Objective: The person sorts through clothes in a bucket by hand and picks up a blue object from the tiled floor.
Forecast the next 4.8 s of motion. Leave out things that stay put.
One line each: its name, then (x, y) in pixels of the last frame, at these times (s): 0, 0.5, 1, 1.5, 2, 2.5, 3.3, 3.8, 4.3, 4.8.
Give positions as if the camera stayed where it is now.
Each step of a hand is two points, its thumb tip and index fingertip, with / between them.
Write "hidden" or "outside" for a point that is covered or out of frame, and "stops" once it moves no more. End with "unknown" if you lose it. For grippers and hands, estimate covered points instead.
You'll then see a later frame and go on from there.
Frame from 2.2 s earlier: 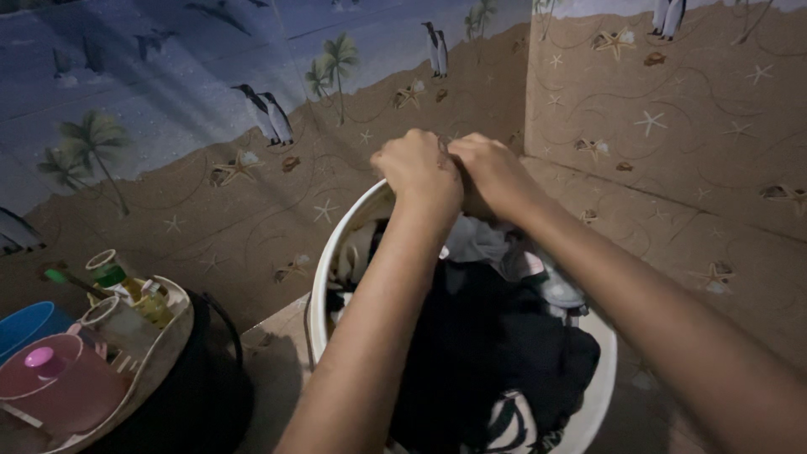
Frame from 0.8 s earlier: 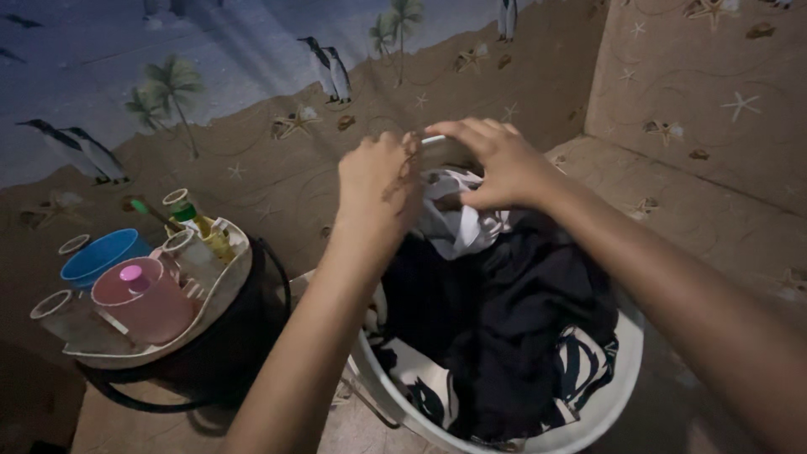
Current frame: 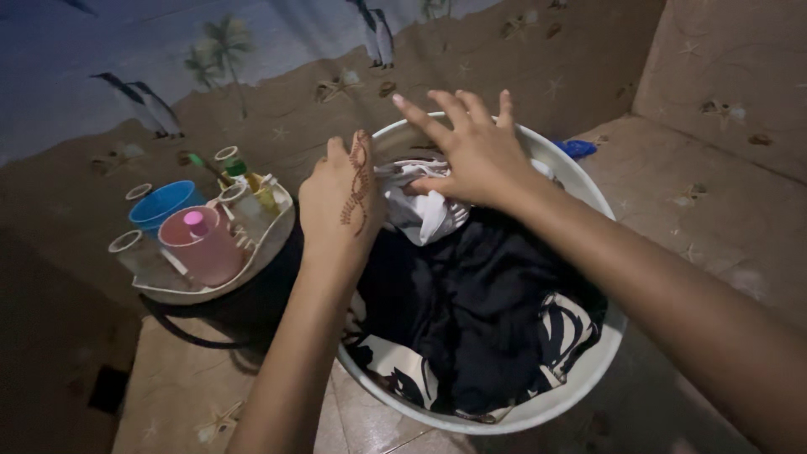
white plastic bucket filled with clothes: (472, 277) (436, 287) (409, 300) (373, 303) (361, 318) (330, 331) (289, 350) (285, 352) (294, 373) (257, 391)
left hand: (366, 177)/(361, 142) (304, 203)/(296, 174) (264, 252)/(241, 221) (227, 293)/(206, 275) (220, 347)/(194, 330) (209, 410)/(152, 388) (181, 422)/(71, 404) (214, 313)/(153, 250) (167, 373)/(106, 307) outside/(18, 422)
right hand: (414, 193)/(399, 100) (366, 216)/(340, 136) (330, 244)/(286, 175) (331, 235)/(306, 164) (327, 241)/(291, 172) (300, 257)/(270, 174) (286, 283)/(256, 212) (275, 306)/(231, 227) (268, 321)/(205, 243) (258, 307)/(222, 239)

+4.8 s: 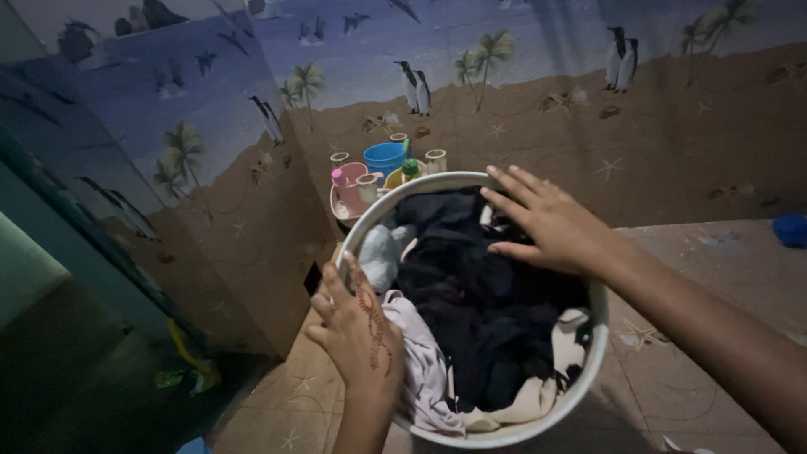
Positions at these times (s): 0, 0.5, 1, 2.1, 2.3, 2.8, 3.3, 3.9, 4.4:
white plastic bucket filled with clothes: (472, 310) (434, 285) (419, 275) (408, 283) (410, 282) (397, 285) (402, 284) (380, 287) (354, 289)
left hand: (373, 320)/(342, 257) (358, 301)/(319, 267) (370, 294)/(356, 274) (510, 261)/(499, 236) (492, 248)/(491, 257) (470, 268)/(466, 269) (503, 253)/(482, 217) (506, 210)/(500, 191) (451, 290)/(469, 226)
right hand: (490, 250)/(481, 190) (494, 252)/(483, 194) (490, 254)/(487, 219) (516, 226)/(505, 203) (519, 231)/(513, 199) (530, 230)/(524, 197) (544, 224)/(537, 190) (597, 231)/(585, 192) (629, 219)/(618, 183)

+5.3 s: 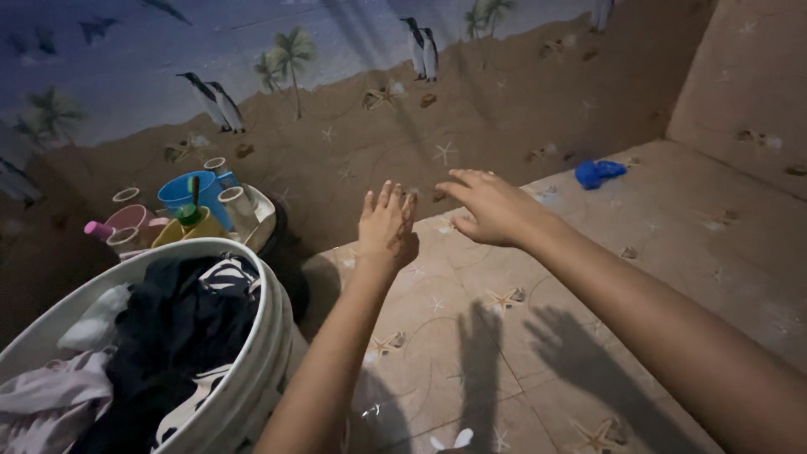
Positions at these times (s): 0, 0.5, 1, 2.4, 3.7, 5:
left hand: (406, 219)/(413, 190) (446, 208)/(454, 179) (492, 205)/(501, 177) (594, 198)/(597, 172) (556, 200)/(564, 179) (578, 205)/(590, 171)
right hand: (457, 221)/(441, 186) (493, 219)/(482, 183) (527, 217)/(521, 182) (615, 203)/(620, 167) (594, 206)/(599, 172) (613, 195)/(609, 157)

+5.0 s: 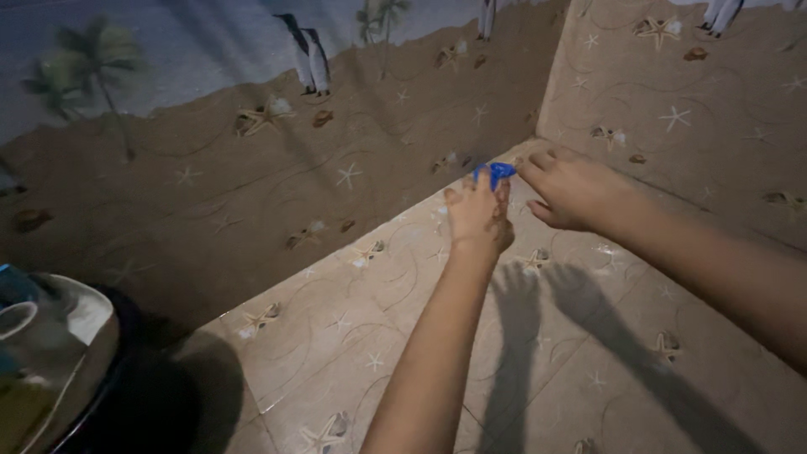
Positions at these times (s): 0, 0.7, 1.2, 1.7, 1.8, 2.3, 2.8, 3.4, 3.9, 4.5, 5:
left hand: (497, 218)/(501, 179) (477, 210)/(480, 181) (480, 200)/(491, 163) (484, 188)/(491, 158) (483, 188)/(495, 161) (485, 192)/(496, 161) (524, 186)/(533, 154) (519, 190)/(539, 158) (550, 180)/(558, 153) (551, 180)/(559, 149) (543, 166)/(558, 146)
right hand: (535, 207)/(523, 165) (525, 177)/(516, 140) (505, 166)/(505, 133) (514, 168)/(511, 139) (515, 166)/(512, 137) (533, 166)/(528, 140) (565, 165)/(558, 145) (578, 169)/(579, 149) (573, 164)/(576, 148) (567, 162)/(570, 149) (604, 155)/(608, 139)

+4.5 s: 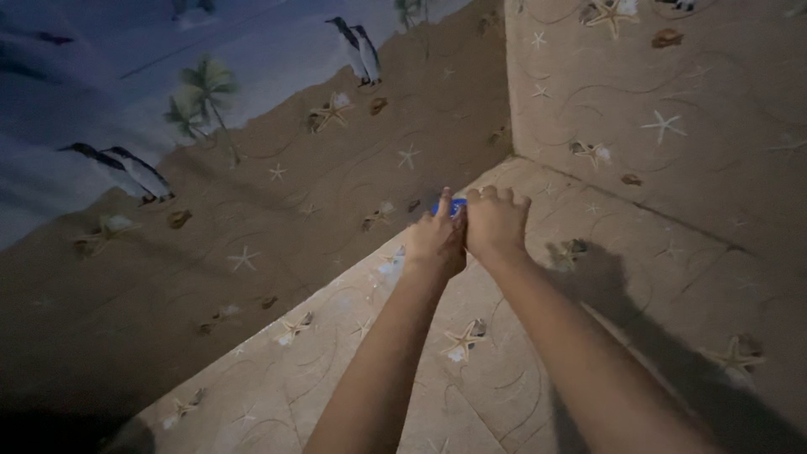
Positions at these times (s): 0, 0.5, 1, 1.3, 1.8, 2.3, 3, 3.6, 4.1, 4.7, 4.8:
left hand: (453, 246)/(463, 203) (464, 217)/(479, 190) (479, 197)/(505, 157) (499, 188)/(524, 146) (506, 201)/(524, 167) (499, 194)/(517, 165) (498, 188)/(504, 152) (520, 178)/(523, 143) (499, 183)/(508, 145) (473, 171)/(486, 127) (467, 175)/(480, 132)
right hand: (472, 220)/(478, 201) (513, 209)/(517, 187) (559, 194)/(563, 159) (584, 188)/(586, 151) (594, 190)/(589, 152) (569, 177)/(565, 145) (543, 166)/(538, 133) (531, 152)/(526, 115) (553, 146)/(551, 103) (515, 144)/(510, 109) (510, 145)/(507, 109)

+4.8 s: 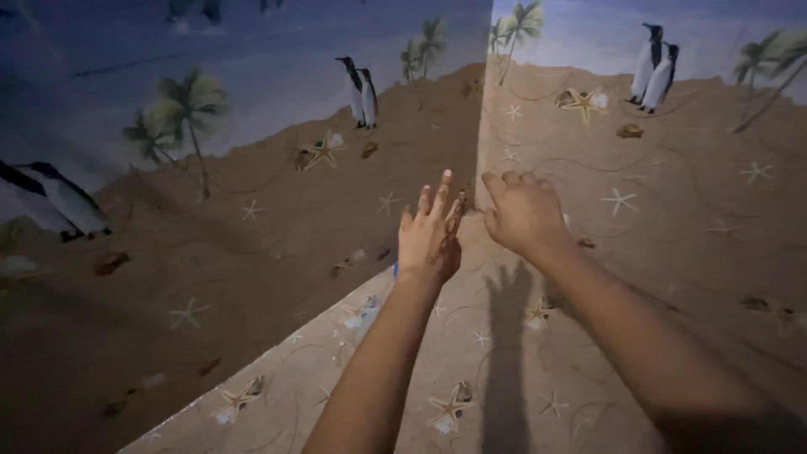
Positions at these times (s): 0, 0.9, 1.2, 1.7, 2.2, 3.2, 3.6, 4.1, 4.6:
left hand: (446, 238)/(461, 195) (455, 255)/(472, 212) (480, 256)/(494, 214) (486, 245)/(503, 213) (474, 234)/(494, 202) (498, 217)/(518, 185) (517, 203)/(539, 175) (504, 199)/(522, 174) (482, 218)/(499, 189)
right hand: (492, 213)/(490, 177) (538, 215)/(537, 189) (547, 220)/(547, 193) (542, 224)/(550, 221) (534, 212)/(539, 204) (578, 205)/(578, 189) (599, 202)/(604, 191) (577, 207)/(576, 185) (556, 230)/(550, 196)

